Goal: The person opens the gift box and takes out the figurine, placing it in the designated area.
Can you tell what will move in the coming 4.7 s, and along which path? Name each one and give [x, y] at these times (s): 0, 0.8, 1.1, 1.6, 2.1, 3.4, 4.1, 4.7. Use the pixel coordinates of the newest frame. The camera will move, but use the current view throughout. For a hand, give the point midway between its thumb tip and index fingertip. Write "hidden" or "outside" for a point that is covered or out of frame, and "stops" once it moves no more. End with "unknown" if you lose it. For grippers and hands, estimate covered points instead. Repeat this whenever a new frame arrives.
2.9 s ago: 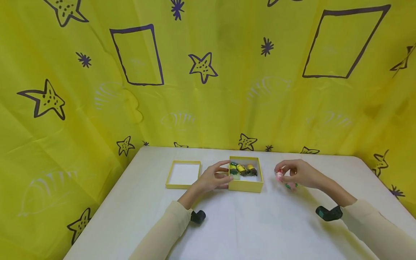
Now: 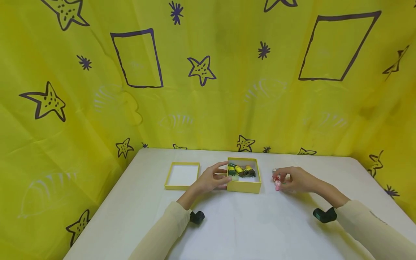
right hand: [278, 184] [280, 179] [279, 176] [271, 167] [257, 164] [237, 176] [237, 179] [236, 180]

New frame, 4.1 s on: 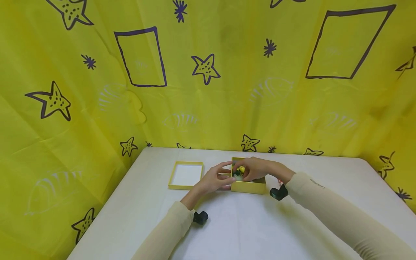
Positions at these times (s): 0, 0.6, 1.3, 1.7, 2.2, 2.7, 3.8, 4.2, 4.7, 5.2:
pale green figurine: [238, 178] [238, 178] [238, 178] [238, 178] [239, 176] [241, 171] [250, 163] [257, 161] [270, 163] [275, 166]
right hand: [241, 179] [241, 180] [240, 179] [240, 179] [241, 177] [243, 172] [253, 164] [261, 162] [273, 163] [278, 166]

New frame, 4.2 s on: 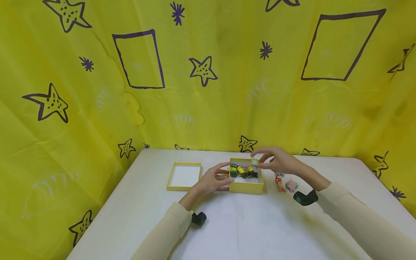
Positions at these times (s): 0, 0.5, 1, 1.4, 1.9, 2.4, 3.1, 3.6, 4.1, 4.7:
pale green figurine: [255, 162] [267, 164] [272, 166] [272, 172] [270, 180] [269, 183] stops
right hand: [258, 163] [271, 163] [275, 166] [276, 171] [273, 180] [271, 183] [271, 183] [271, 183] [271, 183] [275, 178]

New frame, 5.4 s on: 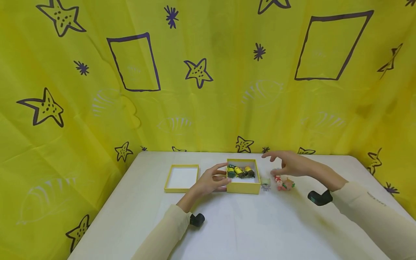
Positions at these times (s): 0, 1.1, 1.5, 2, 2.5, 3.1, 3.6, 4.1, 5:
yellow and black toy truck: [249, 172] [249, 172] [249, 172] [249, 172] [249, 172] [248, 172] [248, 172] [247, 171] [246, 160]
right hand: [269, 167] [253, 164] [246, 168] [245, 172] [247, 175] [248, 176] [248, 178] [248, 174] [248, 164]

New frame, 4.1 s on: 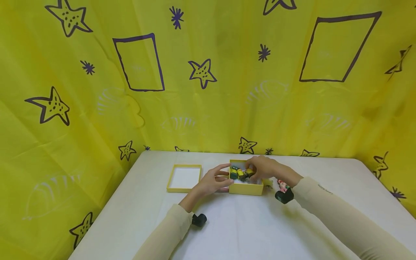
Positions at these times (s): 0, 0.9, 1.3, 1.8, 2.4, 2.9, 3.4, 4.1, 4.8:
yellow and black toy truck: [250, 172] [249, 162] [251, 162] [261, 165] [278, 172] [288, 181] [296, 191] [297, 199] [298, 201]
right hand: [250, 176] [251, 165] [253, 165] [263, 168] [280, 176] [289, 184] [298, 193] [299, 201] [300, 201]

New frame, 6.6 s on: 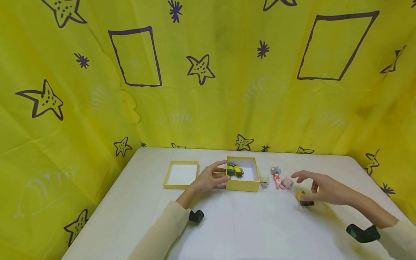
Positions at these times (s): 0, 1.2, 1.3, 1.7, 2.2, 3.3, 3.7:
right hand: [299, 188] [279, 173] [276, 172] [264, 168] [255, 165] [238, 171] [238, 172]

